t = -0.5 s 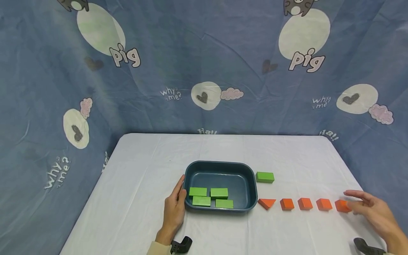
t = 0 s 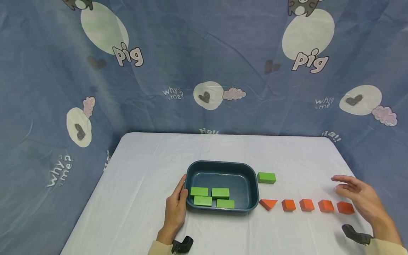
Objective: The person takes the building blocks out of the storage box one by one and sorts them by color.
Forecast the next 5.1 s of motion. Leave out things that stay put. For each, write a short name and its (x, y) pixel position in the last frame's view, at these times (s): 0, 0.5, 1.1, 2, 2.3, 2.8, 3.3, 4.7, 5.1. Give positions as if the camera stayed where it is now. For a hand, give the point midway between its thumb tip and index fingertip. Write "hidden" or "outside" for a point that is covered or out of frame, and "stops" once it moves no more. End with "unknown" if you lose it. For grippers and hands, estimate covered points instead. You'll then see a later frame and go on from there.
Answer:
green rectangular block: (221, 193) (221, 193) (221, 193) (221, 193) (221, 193) (221, 193) (221, 193) (219, 187) (219, 182)
right hand: (323, 183) (306, 166) (279, 155) (235, 153) (224, 157) (211, 166) (207, 176) (214, 188) (212, 184)

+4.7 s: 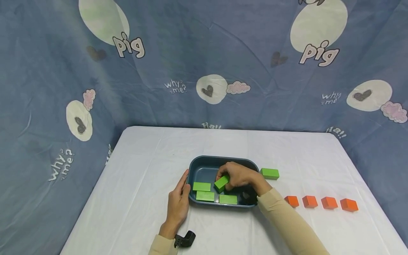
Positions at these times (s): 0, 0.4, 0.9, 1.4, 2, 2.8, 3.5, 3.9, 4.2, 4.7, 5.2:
green rectangular block: (222, 183) (222, 178) (222, 172) (234, 161) (261, 154) (292, 156) (297, 166) (294, 170) (294, 173) (292, 174) (290, 176)
right hand: (216, 184) (215, 180) (214, 173) (226, 163) (251, 156) (279, 157) (285, 166) (283, 170) (283, 173) (281, 176) (281, 171)

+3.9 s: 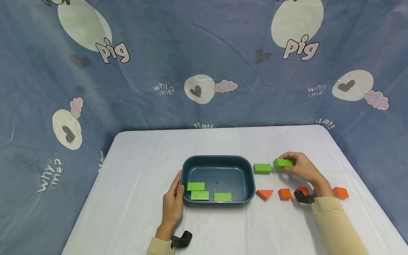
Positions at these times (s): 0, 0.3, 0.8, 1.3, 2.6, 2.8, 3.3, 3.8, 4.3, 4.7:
right hand: (274, 165) (274, 167) (272, 170) (271, 165) (239, 142) (229, 142) (208, 149) (195, 159) (188, 171) (186, 182)

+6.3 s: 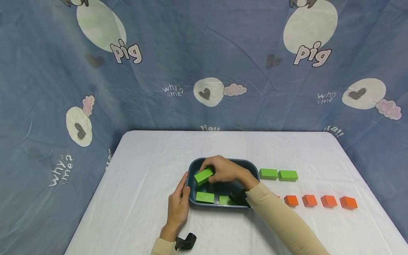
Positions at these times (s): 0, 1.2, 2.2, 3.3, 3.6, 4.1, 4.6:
green rectangular block: (204, 176) (248, 158) (294, 156) (318, 171) (313, 174) (311, 174) (308, 177)
right hand: (199, 176) (240, 158) (285, 157) (306, 172) (303, 175) (300, 175) (299, 170)

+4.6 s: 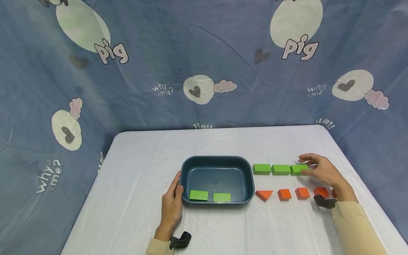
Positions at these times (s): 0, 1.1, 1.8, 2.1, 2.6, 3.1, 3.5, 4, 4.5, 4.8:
right hand: (291, 164) (254, 148) (226, 150) (216, 152) (198, 162) (191, 170) (189, 179) (187, 193) (189, 195) (192, 192)

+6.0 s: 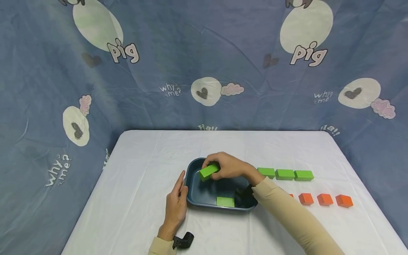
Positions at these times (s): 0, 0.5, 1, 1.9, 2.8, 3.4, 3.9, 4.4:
green rectangular block: (209, 171) (223, 163) (240, 157) (276, 154) (306, 157) (322, 162) (328, 168) (326, 172)
right hand: (201, 174) (215, 164) (231, 158) (266, 156) (295, 158) (311, 162) (316, 168) (314, 172)

